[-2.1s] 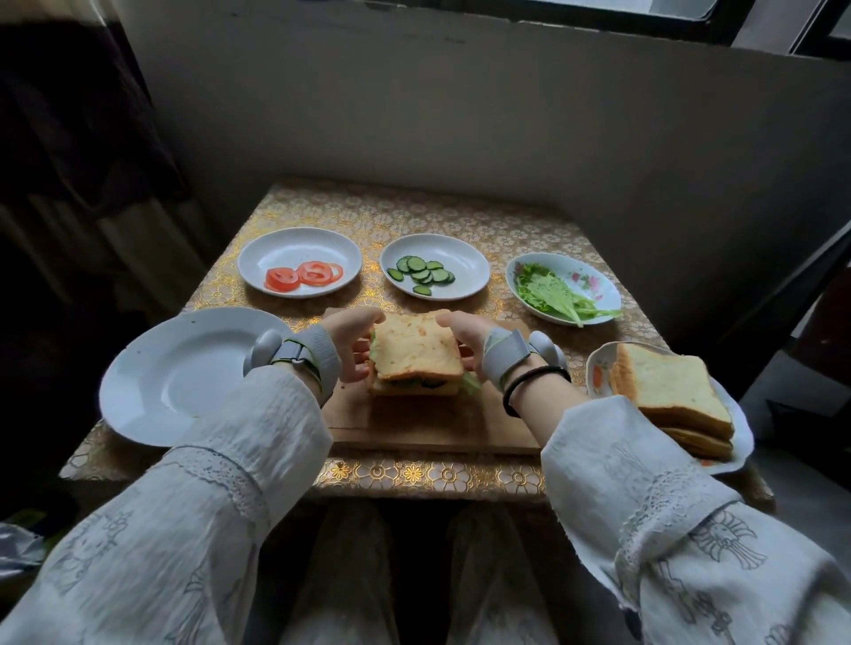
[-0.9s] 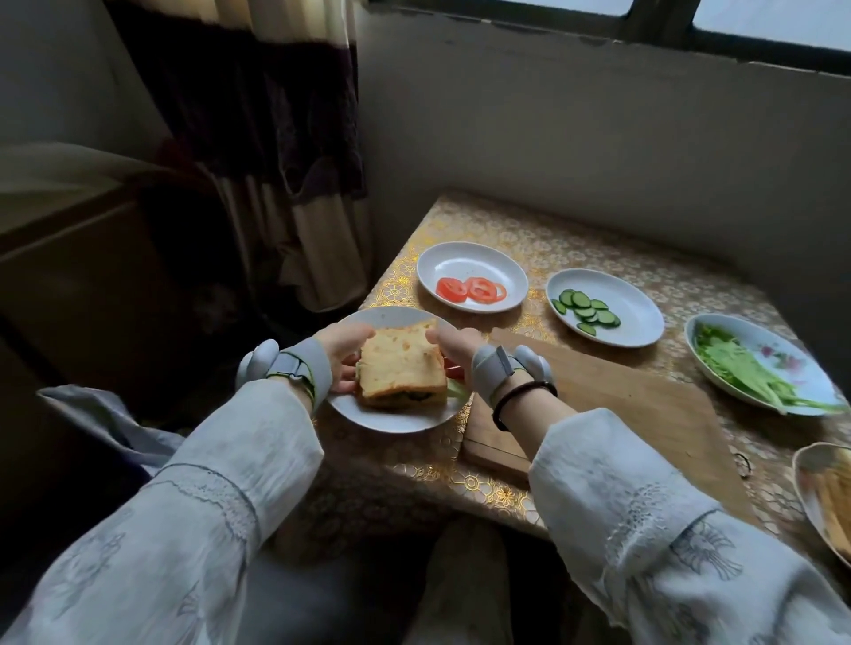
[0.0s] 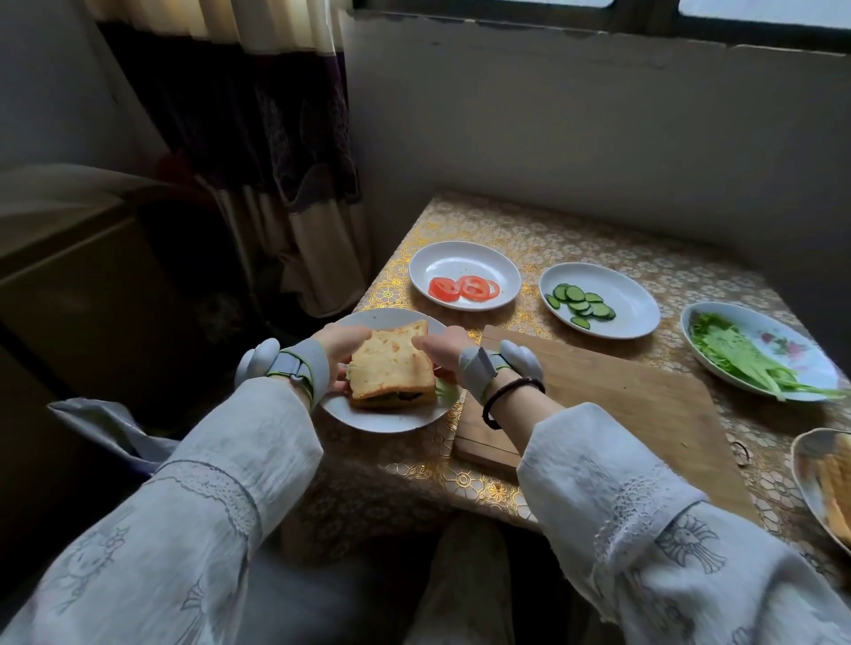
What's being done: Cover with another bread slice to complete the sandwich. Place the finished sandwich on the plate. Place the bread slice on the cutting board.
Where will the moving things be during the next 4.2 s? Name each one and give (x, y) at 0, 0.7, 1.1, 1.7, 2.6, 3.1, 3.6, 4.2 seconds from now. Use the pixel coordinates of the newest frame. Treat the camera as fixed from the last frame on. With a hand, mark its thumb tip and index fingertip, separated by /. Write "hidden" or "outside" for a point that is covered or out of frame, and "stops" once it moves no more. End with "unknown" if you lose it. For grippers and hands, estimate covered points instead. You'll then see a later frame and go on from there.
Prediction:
bread slice: (843, 476) (843, 476) (843, 476) (847, 473) (845, 408) (609, 352) (560, 413) (561, 402)
left hand: (368, 336)/(359, 340) (572, 386)/(571, 402) (731, 486)/(711, 469) (717, 470)/(716, 466) (722, 464)/(717, 461) (561, 375)/(570, 376) (531, 379)/(538, 383) (544, 372)/(541, 380)
right hand: (416, 342)/(427, 349) (620, 392)/(649, 410) (839, 484)/(838, 470) outside outside (657, 354)/(658, 346) (605, 401)/(611, 395) (617, 382)/(615, 399)

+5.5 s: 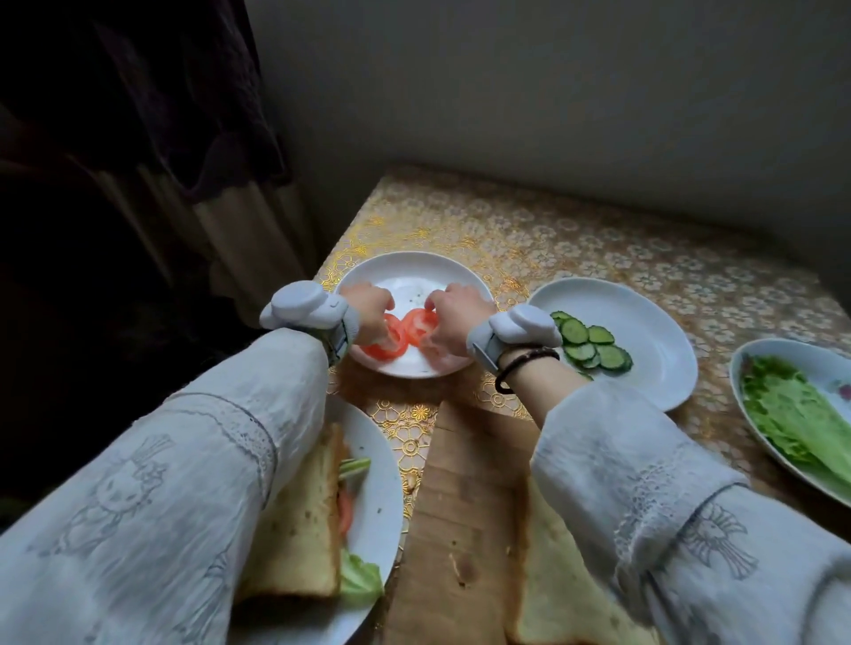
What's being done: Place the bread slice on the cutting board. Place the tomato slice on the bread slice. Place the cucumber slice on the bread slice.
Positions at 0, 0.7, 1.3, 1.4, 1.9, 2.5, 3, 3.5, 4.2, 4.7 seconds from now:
oval dark red tomato slice: (386, 338) (454, 369) (550, 572) (554, 570) (567, 593) stops
round light red tomato slice: (422, 327) (528, 364) (625, 540) (613, 507) (618, 549) (602, 540) stops
small bunch of cucumber slices: (572, 330) (572, 330) (572, 330) (572, 330) (572, 330) (572, 330) (572, 330) (568, 331) (579, 318) (624, 438)
small bunch of cucumber slices: (612, 356) (612, 356) (612, 356) (612, 356) (612, 356) (612, 356) (611, 354) (611, 351) (628, 360) (664, 437)
left hand: (401, 337)/(391, 298) (470, 341)/(466, 337) (557, 536)/(558, 522) (559, 522)/(556, 504) (577, 579)/(573, 527) (567, 461)/(561, 442) (569, 334)/(570, 305) (566, 327)/(572, 310) (583, 318)/(568, 303) (626, 442)/(618, 437)
right hand: (421, 327)/(430, 304) (510, 372)/(522, 361) (606, 529)/(614, 530) (604, 497)/(608, 503) (627, 546)/(658, 577) (644, 442)/(638, 441) (597, 347)/(624, 360) (586, 362)/(629, 365) (627, 372)/(638, 375) (655, 445)/(645, 431)

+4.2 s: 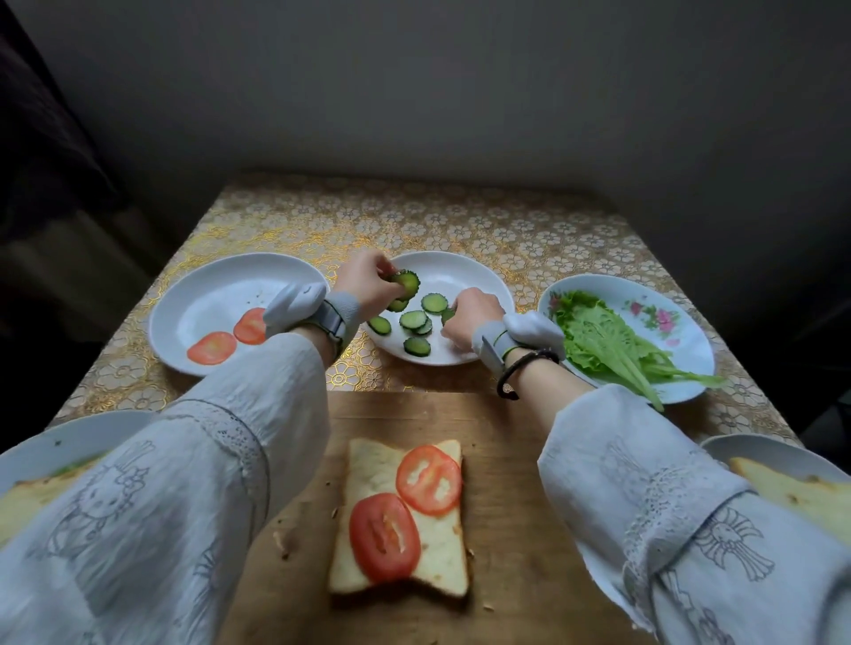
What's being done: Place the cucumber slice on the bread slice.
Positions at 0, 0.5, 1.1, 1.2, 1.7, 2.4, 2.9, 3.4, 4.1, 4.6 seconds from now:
small bunch of cucumber slices: (403, 287) (421, 386) (422, 485) (422, 487) (374, 476) (407, 477) (410, 468) (401, 474) (375, 498) (367, 508)
small bunch of cucumber slices: (449, 317) (466, 378) (469, 509) (467, 512) (476, 515) (494, 499) (508, 493) (467, 471) (450, 494) (440, 486)
left hand: (405, 287)/(393, 276) (426, 387)/(416, 383) (413, 501)/(417, 462) (407, 498)/(409, 461) (368, 458)/(366, 440) (409, 451)/(411, 436) (396, 442)/(408, 428) (387, 443)/(392, 434) (370, 461)/(367, 446) (358, 477)/(359, 455)
right hand: (456, 328)/(457, 328) (457, 383)/(455, 375) (422, 500)/(421, 478) (415, 500)/(417, 483) (427, 491)/(442, 475) (449, 487)/(445, 454) (472, 466)/(479, 459) (436, 450)/(443, 438) (418, 473)/(414, 461) (444, 488)/(418, 451)

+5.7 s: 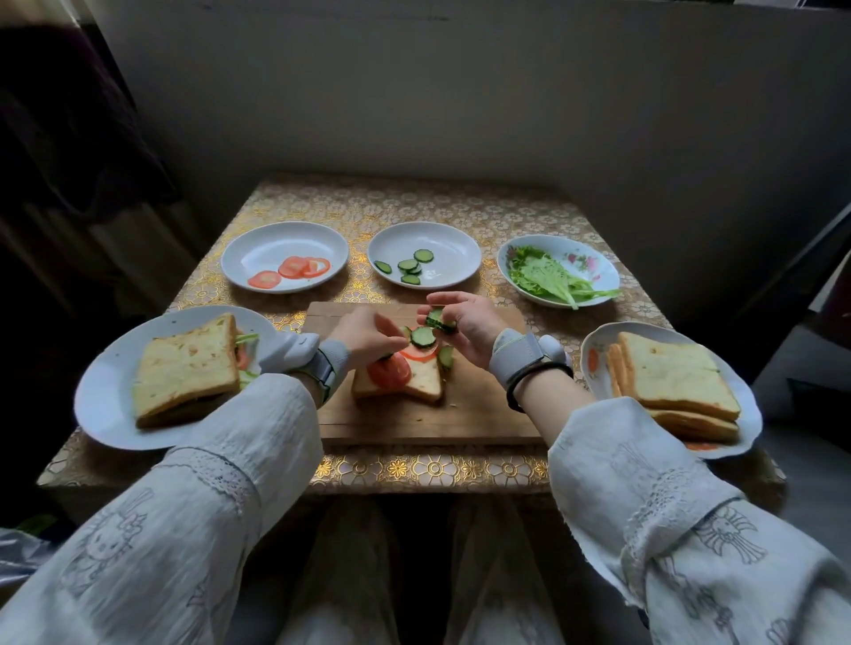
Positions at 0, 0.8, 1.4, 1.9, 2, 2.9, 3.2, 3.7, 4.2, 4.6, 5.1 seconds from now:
small bunch of cucumber slices: hidden hidden (382, 342) (382, 342) (382, 342) (401, 344) (390, 349) stops
small bunch of cucumber slices: (437, 322) (454, 364) (419, 340) (441, 339) (446, 336) (431, 332) (432, 330) (432, 346) (429, 351) (432, 351) (445, 335)
left hand: (408, 339)/(403, 337) (407, 337)/(408, 338) (358, 315)/(376, 311) (373, 326)/(382, 322) (387, 332)/(393, 326) (404, 327)/(400, 331) (426, 327)/(417, 344) (414, 341)/(402, 345) (357, 340)/(387, 334) (391, 350)/(420, 340) (401, 351)/(420, 345)
right hand: (445, 326)/(425, 305) (457, 364)/(472, 362) (395, 334)/(418, 334) (415, 316)/(424, 336) (431, 314)/(429, 324) (435, 335)/(428, 317) (434, 331)/(429, 314) (439, 338)/(433, 330) (445, 342)/(433, 339) (447, 340)/(438, 334) (454, 327)/(447, 325)

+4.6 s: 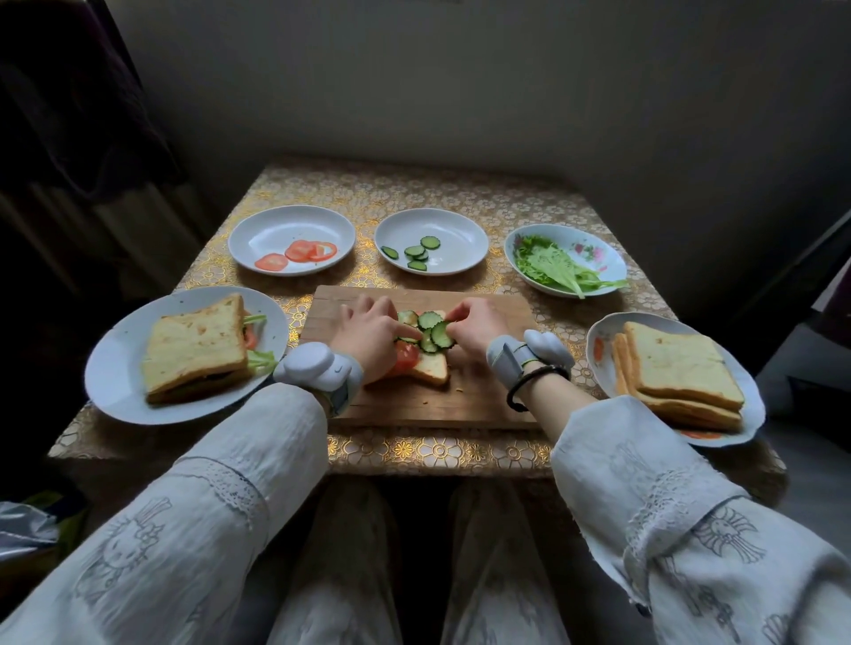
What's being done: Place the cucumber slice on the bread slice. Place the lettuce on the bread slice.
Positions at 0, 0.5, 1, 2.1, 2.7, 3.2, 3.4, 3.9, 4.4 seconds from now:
small bunch of cucumber slices: (437, 336) (452, 321) (403, 346) (429, 342) stops
narrow lettuce leaf: (549, 266) (549, 266) (549, 266) (549, 266) (549, 266) (574, 272) (574, 271) (567, 242) (479, 286)
broad lettuce leaf: (557, 266) (557, 266) (557, 266) (557, 266) (559, 247) (575, 240) (587, 233) (603, 221) (547, 251)
left hand: (398, 333)/(427, 325) (407, 335)/(426, 330) (343, 329)/(383, 329) (486, 282)/(502, 289) (526, 260)/(534, 265) (562, 270)/(554, 268) (551, 261)/(554, 270) (547, 228)/(548, 234) (487, 283)/(480, 276)
right hand: (453, 325)/(444, 320) (461, 313)/(454, 310) (408, 339)/(404, 333) (552, 274)/(551, 287) (591, 249)/(587, 257) (619, 239)/(609, 243) (616, 247)/(624, 244) (626, 236)/(607, 243) (549, 266)/(539, 274)

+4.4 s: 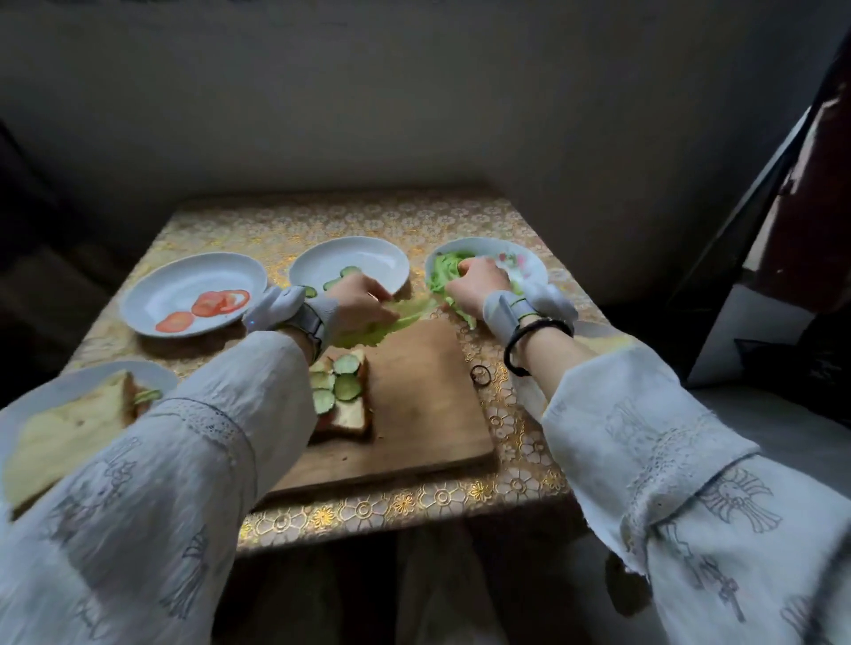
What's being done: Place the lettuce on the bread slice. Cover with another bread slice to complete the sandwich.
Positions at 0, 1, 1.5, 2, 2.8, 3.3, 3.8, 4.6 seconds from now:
bread slice: (605, 347) (605, 347) (605, 347) (605, 347) (605, 347) (605, 347) (605, 347) (603, 371)
narrow lettuce leaf: (391, 321) (320, 381) (312, 384) hidden hidden hidden hidden hidden
broad lettuce leaf: (451, 277) (354, 325) (296, 315) (295, 389) (298, 386) (331, 390) stops
left hand: (399, 316)/(394, 308) (319, 369)/(323, 352) (286, 344)/(305, 344) (283, 368)/(284, 335) (263, 365)/(288, 348) (312, 349)/(347, 327) (545, 357)/(562, 348) (546, 363)/(546, 353)
right hand: (458, 290)/(451, 299) (389, 327)/(386, 308) (353, 337)/(331, 324) (366, 400)/(336, 375) (333, 395)/(331, 378) (398, 361)/(392, 356) (651, 344)/(651, 358) (634, 348)/(637, 358)

